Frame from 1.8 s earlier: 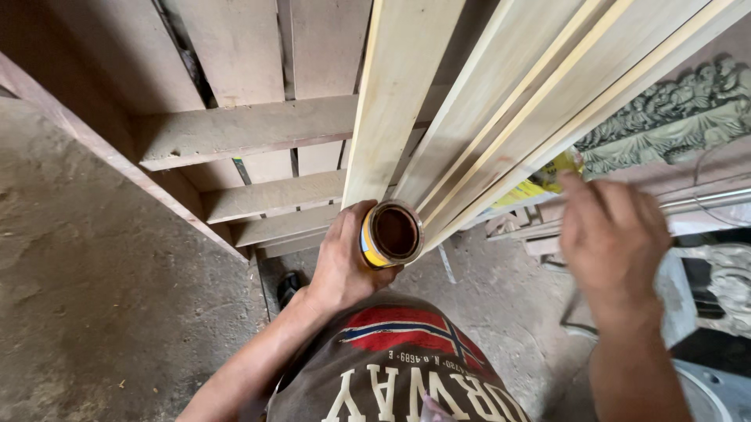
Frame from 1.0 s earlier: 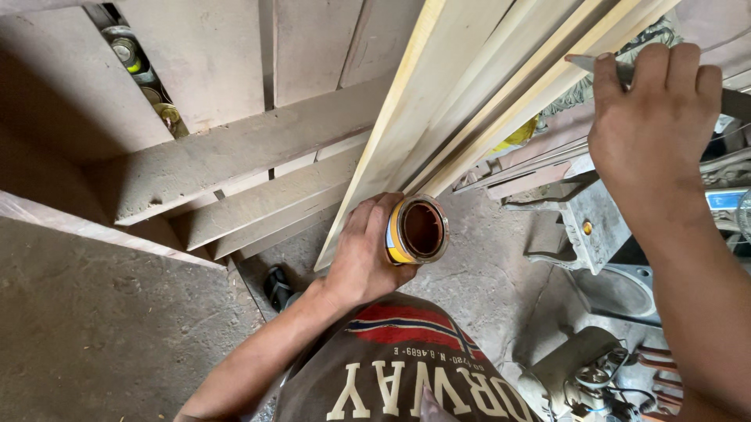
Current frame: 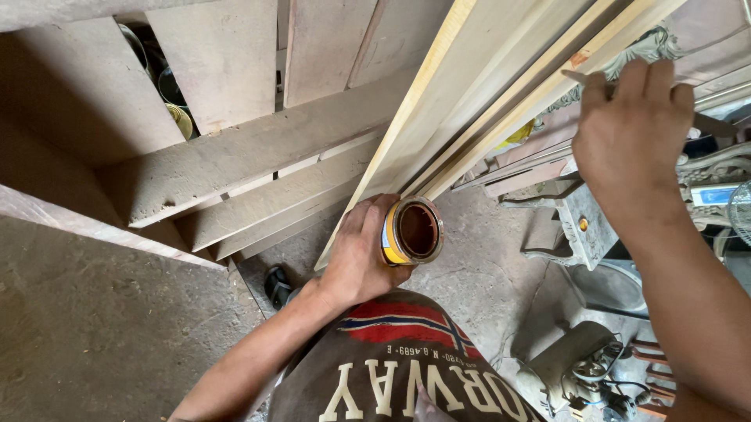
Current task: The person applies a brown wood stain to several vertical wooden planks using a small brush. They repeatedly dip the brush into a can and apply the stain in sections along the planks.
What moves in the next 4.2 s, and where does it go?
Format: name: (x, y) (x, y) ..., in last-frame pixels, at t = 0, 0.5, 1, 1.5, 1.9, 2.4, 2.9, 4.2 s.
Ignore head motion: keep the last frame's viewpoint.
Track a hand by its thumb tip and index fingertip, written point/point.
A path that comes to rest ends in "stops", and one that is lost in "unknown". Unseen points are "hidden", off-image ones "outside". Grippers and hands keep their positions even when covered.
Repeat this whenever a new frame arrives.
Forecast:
open yellow can of brown wood stain: (412, 232) (412, 233) (413, 234) (354, 240) (372, 257) (388, 271) (375, 271) (400, 255)
thin metal blade applicator: (613, 90) (650, 45) (663, 26) (572, 88) (482, 156) (458, 119) (468, 112) (500, 113)
left hand: (406, 267)/(392, 194) (406, 266)/(394, 196) (409, 268)/(394, 199) (365, 265)/(333, 211) (397, 280)/(349, 238) (415, 287)/(363, 255) (407, 287)/(345, 261) (426, 275)/(374, 240)
right hand: (615, 119)/(616, 93) (617, 72)/(621, 58) (679, 79)/(671, 47) (603, 116)/(588, 100) (490, 162)/(488, 149) (471, 133)/(465, 119) (471, 128)/(467, 113) (483, 117)/(479, 103)

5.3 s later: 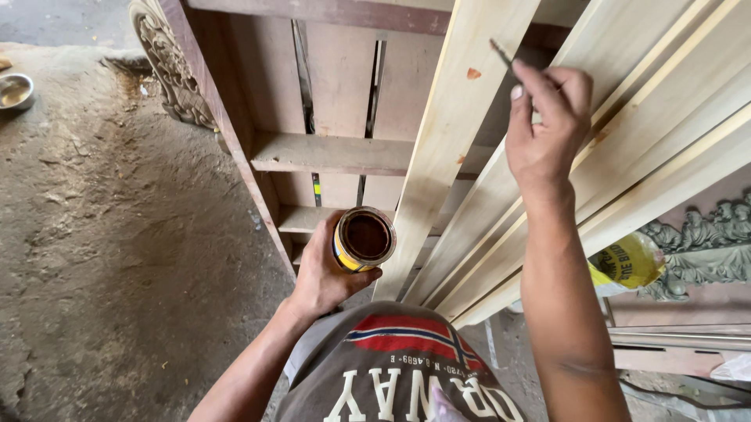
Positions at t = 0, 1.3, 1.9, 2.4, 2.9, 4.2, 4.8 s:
open yellow can of brown wood stain: (364, 239) (382, 234) (386, 236) (386, 235) (383, 235) (307, 218) (279, 216)
thin metal blade applicator: (512, 64) outside outside (523, 2) outside (418, 165) (443, 218)
left hand: (378, 273)/(351, 213) (397, 270)/(370, 206) (398, 272)/(376, 209) (398, 272)/(372, 211) (396, 272)/(371, 210) (313, 251)/(300, 190) (284, 246)/(271, 192)
right hand: (522, 91)/(517, 69) (552, 30)/outside (543, 26)/outside (536, 16)/outside (557, 21)/outside (428, 179)/(423, 159) (449, 233)/(447, 219)

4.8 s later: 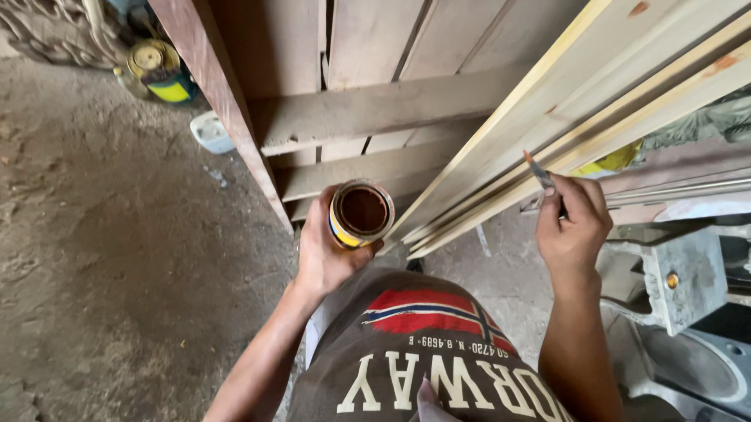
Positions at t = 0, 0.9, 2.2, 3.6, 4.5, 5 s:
open yellow can of brown wood stain: (360, 213) (398, 273) (479, 334) (459, 384) (466, 381) (465, 369)
thin metal blade applicator: (544, 179) (561, 232) (556, 306) (478, 194) (471, 191) (460, 238)
left hand: (377, 244)/(343, 187) (424, 301)/(378, 250) (489, 363)/(462, 310) (491, 384)/(434, 375) (498, 384)/(442, 371) (497, 373)/(441, 357)
right hand: (554, 194)/(553, 181) (570, 246)/(570, 236) (573, 310)/(569, 304) (474, 198)/(464, 192) (466, 200)/(459, 192) (468, 242)/(464, 235)

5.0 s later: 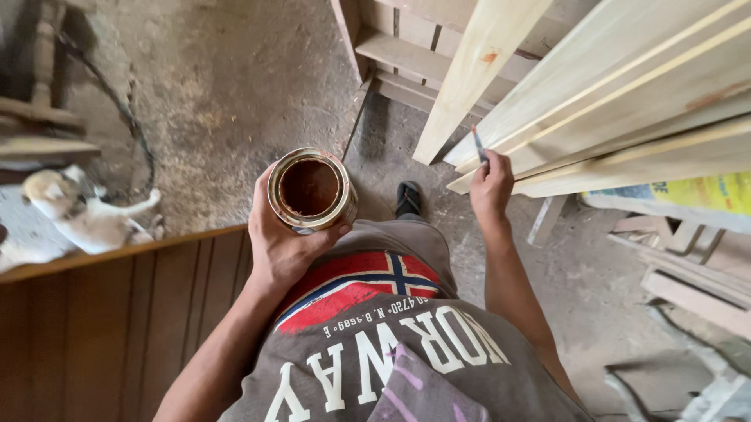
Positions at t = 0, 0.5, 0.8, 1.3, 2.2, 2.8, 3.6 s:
open yellow can of brown wood stain: (312, 191) (397, 185) (391, 193) (387, 199) (384, 195) (381, 197) (389, 233)
thin metal blade applicator: (481, 150) (493, 180) (472, 199) (473, 190) (498, 187) (433, 214) (429, 222)
left hand: (347, 227)/(295, 159) (395, 226)/(392, 148) (383, 224)/(397, 156) (376, 222)/(396, 170) (373, 217)/(394, 171) (372, 218)/(392, 172) (371, 259)/(391, 211)
right hand: (487, 162)/(488, 150) (484, 191)/(491, 186) (468, 201)/(477, 198) (461, 189)/(477, 194) (489, 191)/(503, 190) (429, 223)/(435, 217) (361, 235)/(426, 224)

